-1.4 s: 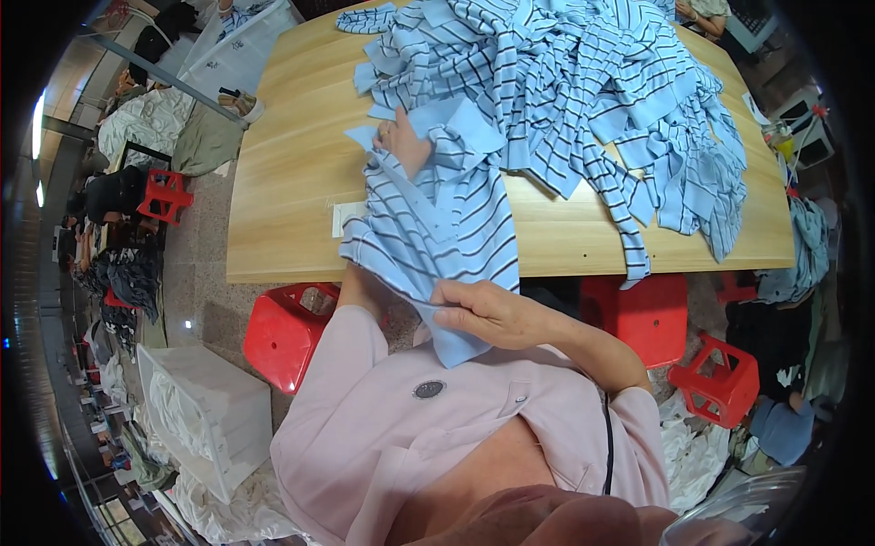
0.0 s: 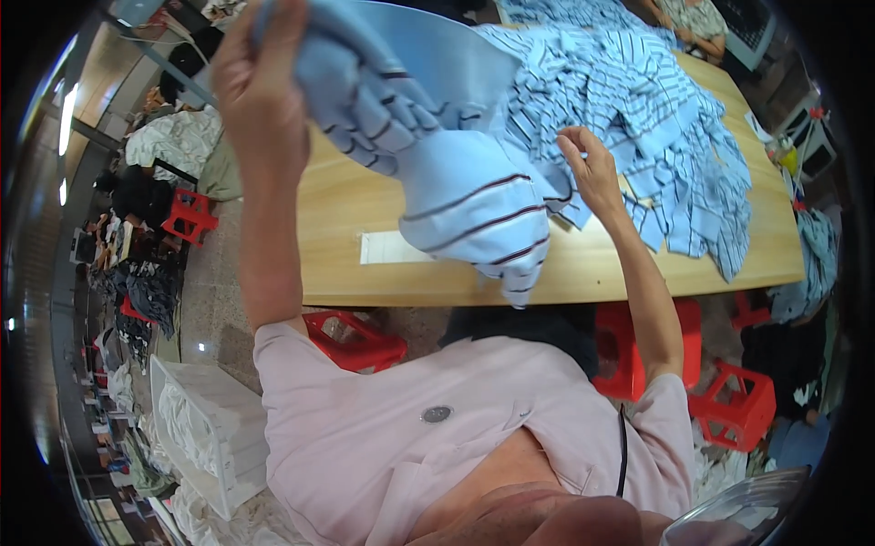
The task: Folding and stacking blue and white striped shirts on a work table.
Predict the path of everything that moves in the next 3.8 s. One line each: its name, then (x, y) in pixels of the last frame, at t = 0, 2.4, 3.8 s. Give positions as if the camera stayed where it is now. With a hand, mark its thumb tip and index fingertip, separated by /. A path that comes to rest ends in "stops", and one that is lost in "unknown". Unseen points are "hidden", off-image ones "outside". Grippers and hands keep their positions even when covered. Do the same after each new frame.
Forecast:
light blue striped shirt: (431, 157) (558, 128) (508, 240)
left hand: (266, 11)/(285, 0) (403, 192)/(398, 172) (386, 207)/(371, 209)

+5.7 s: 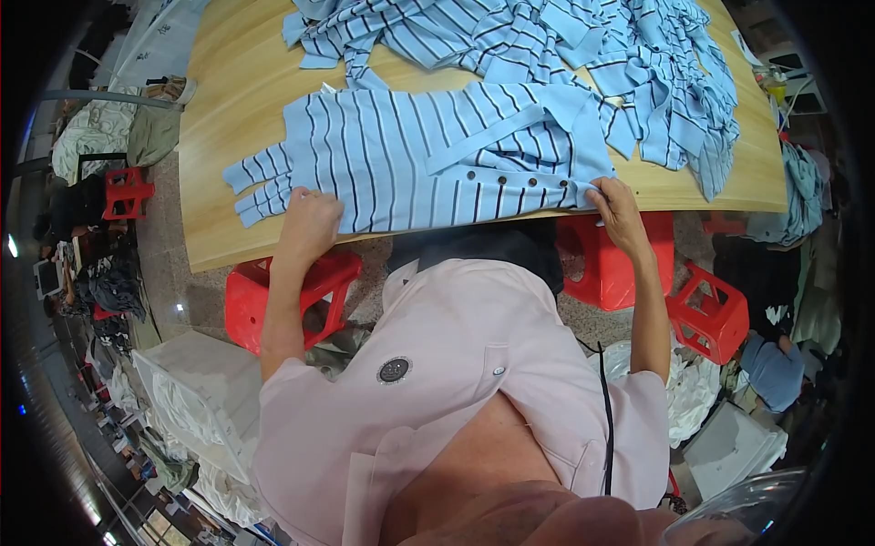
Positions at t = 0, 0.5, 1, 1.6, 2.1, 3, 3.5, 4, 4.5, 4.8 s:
light blue striped shirt: (424, 157) (441, 150) (427, 141) (419, 133) (422, 143) (416, 138) (429, 142) (431, 142) (427, 138) (424, 137)
left hand: (331, 213)/(334, 211) (429, 175)/(422, 158) (435, 169)/(433, 154) (442, 162)/(441, 149) (445, 173)/(444, 168) (443, 169)/(441, 165) (434, 168)/(436, 162) stops
right hand: (593, 192)/(593, 186) (553, 128)/(562, 100) (580, 96)/(579, 94) (560, 191)/(582, 177) (551, 203)/(567, 188) (585, 161)/(597, 159) (449, 185)/(445, 175) stops

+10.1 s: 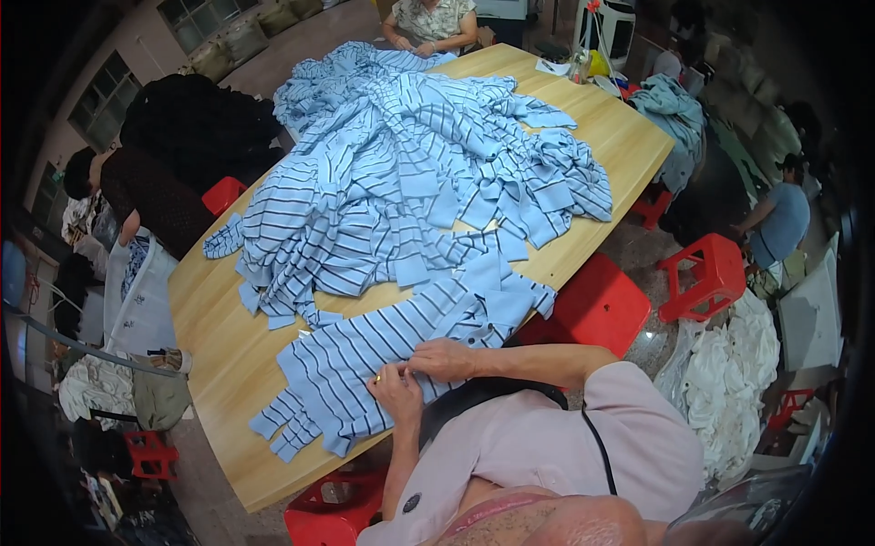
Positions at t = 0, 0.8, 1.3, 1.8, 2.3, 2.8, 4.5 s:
light blue striped shirt: (401, 348) (392, 361) (389, 354) (399, 343) (384, 350) (379, 353) (395, 359)
left hand: (407, 371)/(404, 372) (415, 385)/(407, 369) (422, 355)/(418, 342) (422, 352)/(421, 351) (427, 349)/(426, 348) (430, 346)/(428, 345) (424, 376)/(434, 350)
right hand: (419, 374)/(418, 369) (448, 356)/(445, 350) (445, 358)/(431, 351) (440, 365)/(433, 360) (444, 354)/(434, 350) (443, 350)/(435, 349) (465, 348)/(456, 344)

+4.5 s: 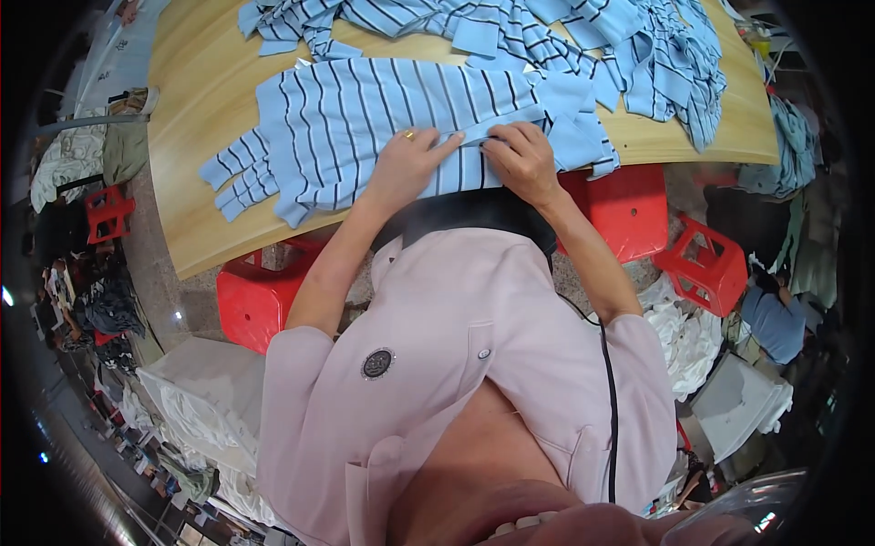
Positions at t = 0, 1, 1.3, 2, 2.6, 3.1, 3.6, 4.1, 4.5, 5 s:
light blue striped shirt: (407, 126) (411, 124) (412, 114) (416, 106) (423, 114) (409, 122) (407, 123) (410, 125) (415, 126) (418, 123)
left hand: (432, 159)/(458, 136) (443, 150)/(454, 137) (461, 134)/(467, 117) (469, 130)/(463, 125) (463, 138)/(464, 131) (473, 142)/(470, 134) (467, 134)/(466, 129) (451, 158)/(477, 140) (459, 157)/(478, 133) (494, 130)/(498, 124)
right hand: (495, 153)/(490, 143) (487, 156)/(474, 139) (485, 147)/(478, 134) (483, 151)/(479, 141) (480, 148)/(478, 143) (492, 142)/(484, 127) (488, 140)/(490, 139) (500, 146)/(505, 141) (509, 149)/(510, 144) (509, 144)/(508, 137)

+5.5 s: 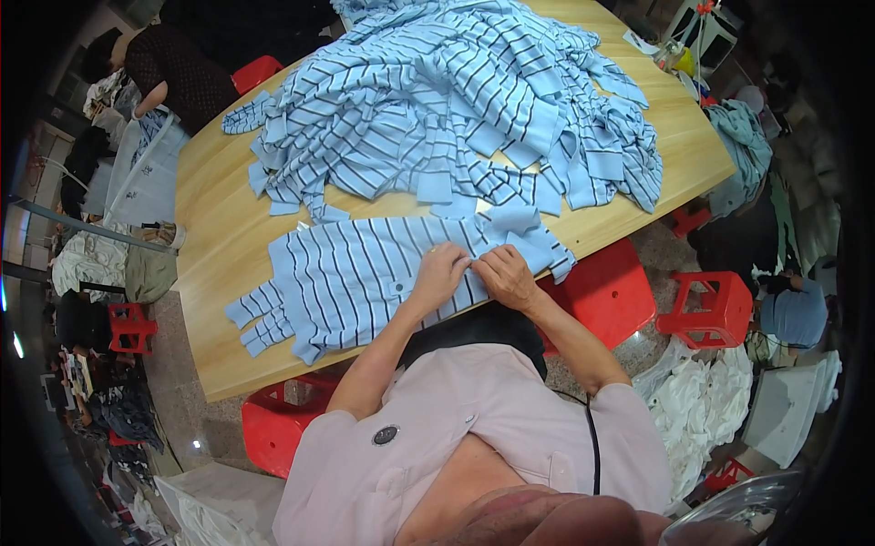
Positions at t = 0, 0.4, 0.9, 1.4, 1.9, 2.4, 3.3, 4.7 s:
left hand: (468, 261)/(464, 260) (466, 262)/(464, 262) (466, 278)/(466, 269) (452, 273)/(452, 266) (462, 276)/(459, 271) (454, 286)/(467, 275) (484, 258)/(478, 255) (484, 262)/(481, 258)
right hand: (482, 275)/(477, 265) (477, 275)/(473, 265) (474, 281)/(474, 273) (463, 275)/(469, 270) (477, 276)/(481, 273) (481, 277)/(487, 267) (506, 286)/(499, 278) (498, 276)/(494, 268)

